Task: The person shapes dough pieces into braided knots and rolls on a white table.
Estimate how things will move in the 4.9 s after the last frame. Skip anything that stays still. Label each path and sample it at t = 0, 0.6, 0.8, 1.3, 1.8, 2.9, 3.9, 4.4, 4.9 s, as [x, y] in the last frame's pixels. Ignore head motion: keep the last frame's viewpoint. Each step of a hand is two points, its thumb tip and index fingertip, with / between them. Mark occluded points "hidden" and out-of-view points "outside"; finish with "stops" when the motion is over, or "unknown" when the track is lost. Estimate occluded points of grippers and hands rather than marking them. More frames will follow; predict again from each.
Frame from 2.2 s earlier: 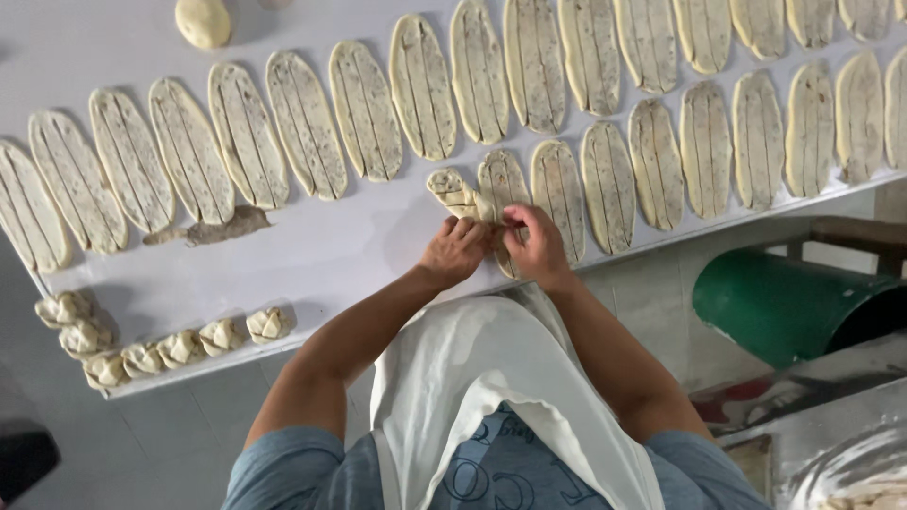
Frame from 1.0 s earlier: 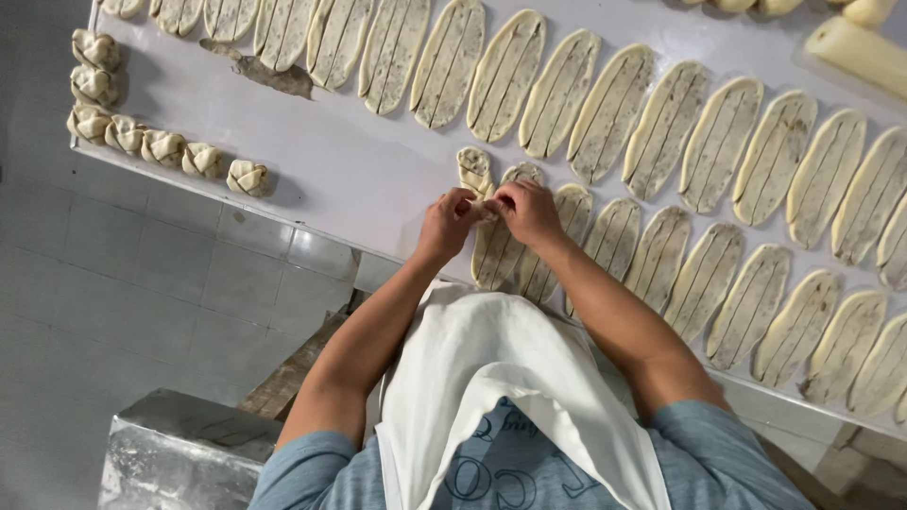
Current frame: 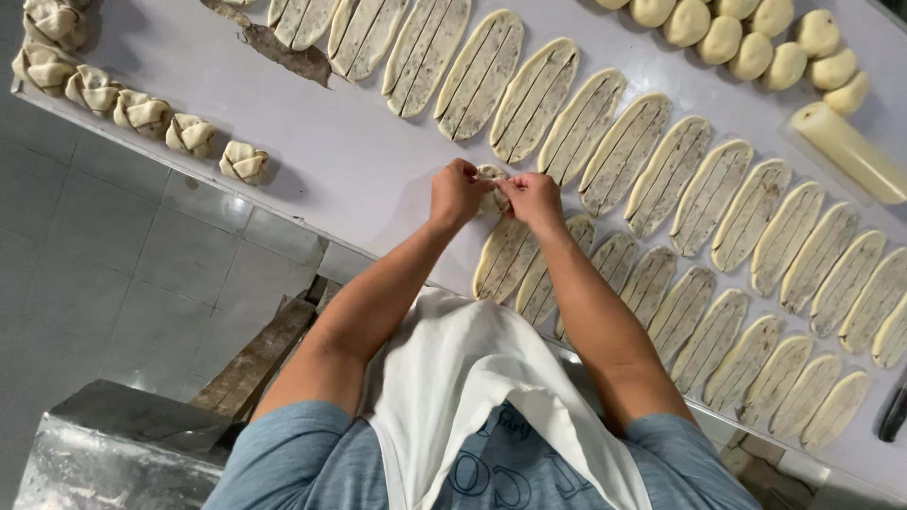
slit dough piece for braided bun: [492, 190] [470, 247] [470, 241] [471, 209] [468, 201] [326, 208] stops
slit dough piece for braided bun: [506, 254] [506, 254] [506, 254] [506, 254] [506, 254] [506, 254] [567, 243] [570, 246] [573, 238]
left hand: [492, 184]/[471, 171] [463, 273]/[463, 258] [465, 264]/[466, 240] [442, 188]/[438, 179] [469, 251]/[443, 216] [493, 271]/[504, 268] [558, 241]/[572, 234] [532, 242]/[555, 228] [508, 322]/[515, 320]
right hand: [498, 183]/[502, 190] [446, 199]/[457, 173] [443, 183]/[458, 165] [462, 239]/[460, 208] [457, 206]/[482, 187] [537, 290]/[530, 285] [562, 248]/[549, 256] [589, 251]/[607, 259] [632, 212]/[653, 207]

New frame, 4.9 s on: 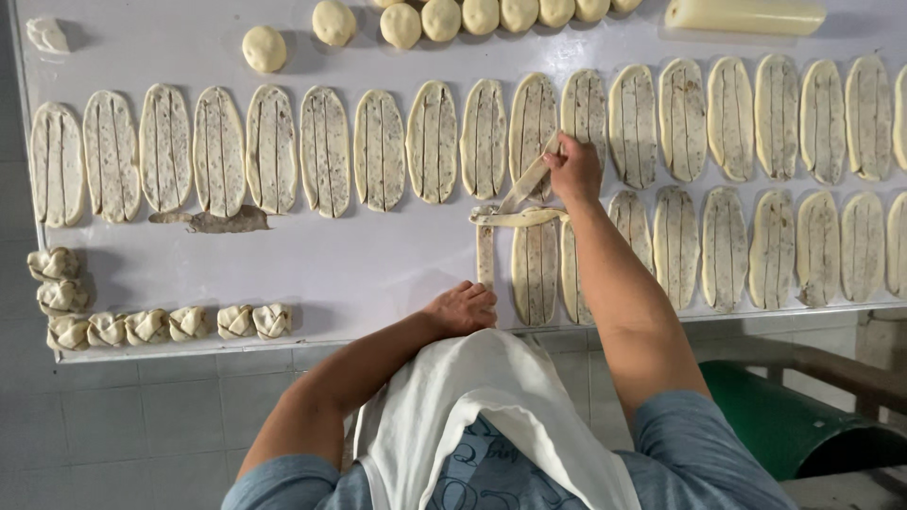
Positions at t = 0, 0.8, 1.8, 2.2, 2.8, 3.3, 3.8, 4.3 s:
slit dough piece for braided bun: [500, 217] [493, 226] [510, 235] [503, 242] [506, 244] [507, 247] [510, 252] [502, 244]
left hand: [487, 326]/[493, 319] [398, 215]/[403, 220] [488, 248]/[499, 218] [477, 247]/[507, 223] [462, 233]/[490, 212] [483, 259]/[506, 233] [484, 262]/[510, 240] [504, 296]/[513, 275]
right hand: [548, 157]/[563, 140] [483, 303]/[469, 287] [571, 227]/[584, 205] [510, 285]/[512, 275] [531, 259]/[533, 257] [545, 255]/[553, 248] [492, 302]/[490, 298] [543, 255]/[549, 255]

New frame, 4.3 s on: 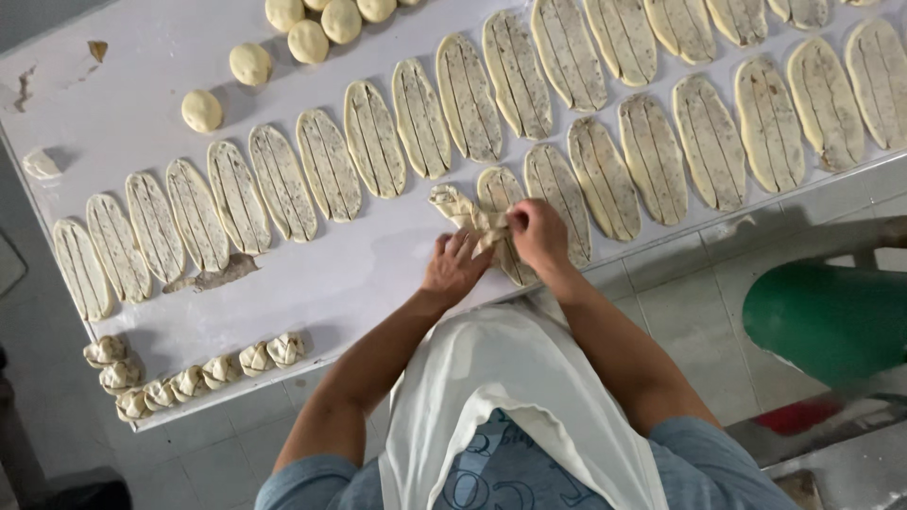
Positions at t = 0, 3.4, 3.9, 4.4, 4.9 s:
slit dough piece for braided bun: [473, 217] hidden [518, 176] [484, 159] [496, 157]
left hand: [487, 266]/[490, 244] [521, 261]/[509, 248] [521, 235]/[505, 223] [477, 198]/[466, 189] [455, 173]/[450, 188]

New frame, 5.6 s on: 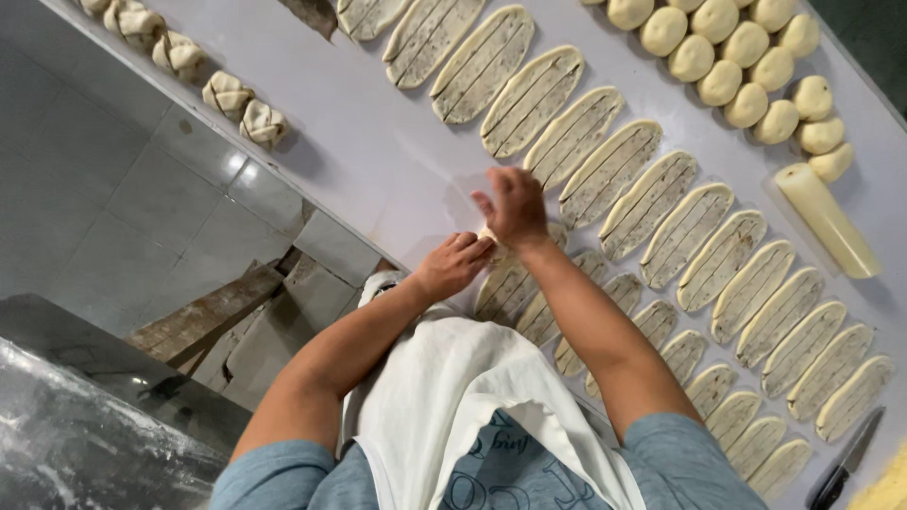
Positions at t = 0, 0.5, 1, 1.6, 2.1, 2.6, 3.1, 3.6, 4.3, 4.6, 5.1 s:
slit dough piece for braided bun: [489, 241] [505, 216] [503, 221] [385, 183] [286, 141] stops
slit dough piece for braided bun: [509, 283] [509, 283] [509, 283] [509, 283] [509, 283] [595, 279] [642, 341] [624, 359] [627, 340] [633, 331] [621, 269]
left hand: [477, 266]/[491, 252] [507, 208]/[495, 201] [448, 200]/[449, 194] [387, 205]/[364, 176] [432, 244]/[437, 239] [508, 248]/[507, 249] [559, 294]/[554, 288] [555, 298]/[559, 299] [477, 356]/[483, 347] [477, 281]/[479, 285] [493, 182]/[489, 185]
right hand: [475, 196]/[491, 176] [525, 201]/[524, 193] [503, 227]/[516, 211] [434, 224]/[443, 203] [518, 312]/[523, 302] [551, 288]/[550, 283] [582, 284]/[559, 293] [561, 322]/[569, 306] [606, 256]/[616, 259] [558, 298]/[577, 282] [540, 267]/[554, 256]

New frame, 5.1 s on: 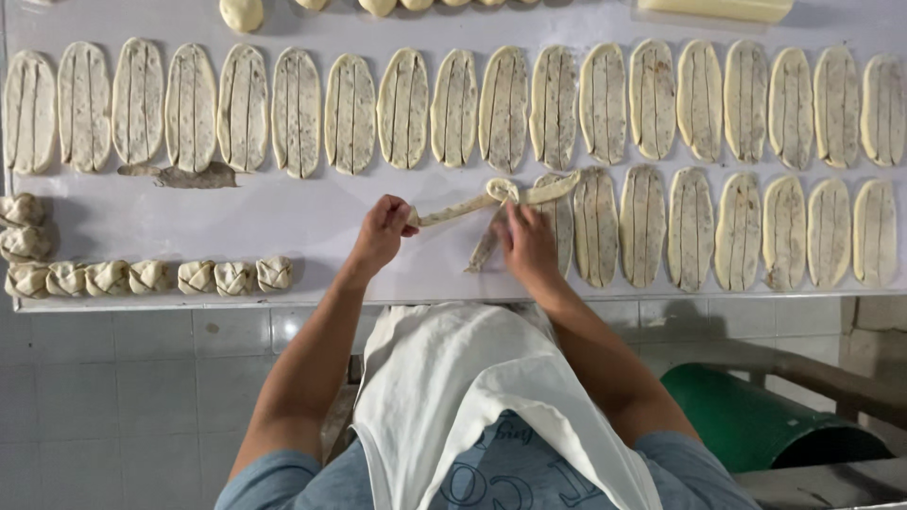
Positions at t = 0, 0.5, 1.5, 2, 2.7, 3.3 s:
slit dough piece for braided bun: [500, 204] [509, 218] [546, 235] [543, 238] [515, 239] [525, 231]
left hand: [406, 211]/[409, 214] [499, 226]/[497, 217] [507, 236]/[533, 218] [487, 239]/[512, 222] [488, 263]/[514, 244] [507, 276]/[521, 250]
right hand: [498, 237]/[505, 218] [517, 230]/[518, 216] [512, 286]/[516, 273] [567, 253]/[581, 245] [494, 285]/[492, 269] [538, 244]/[542, 255]

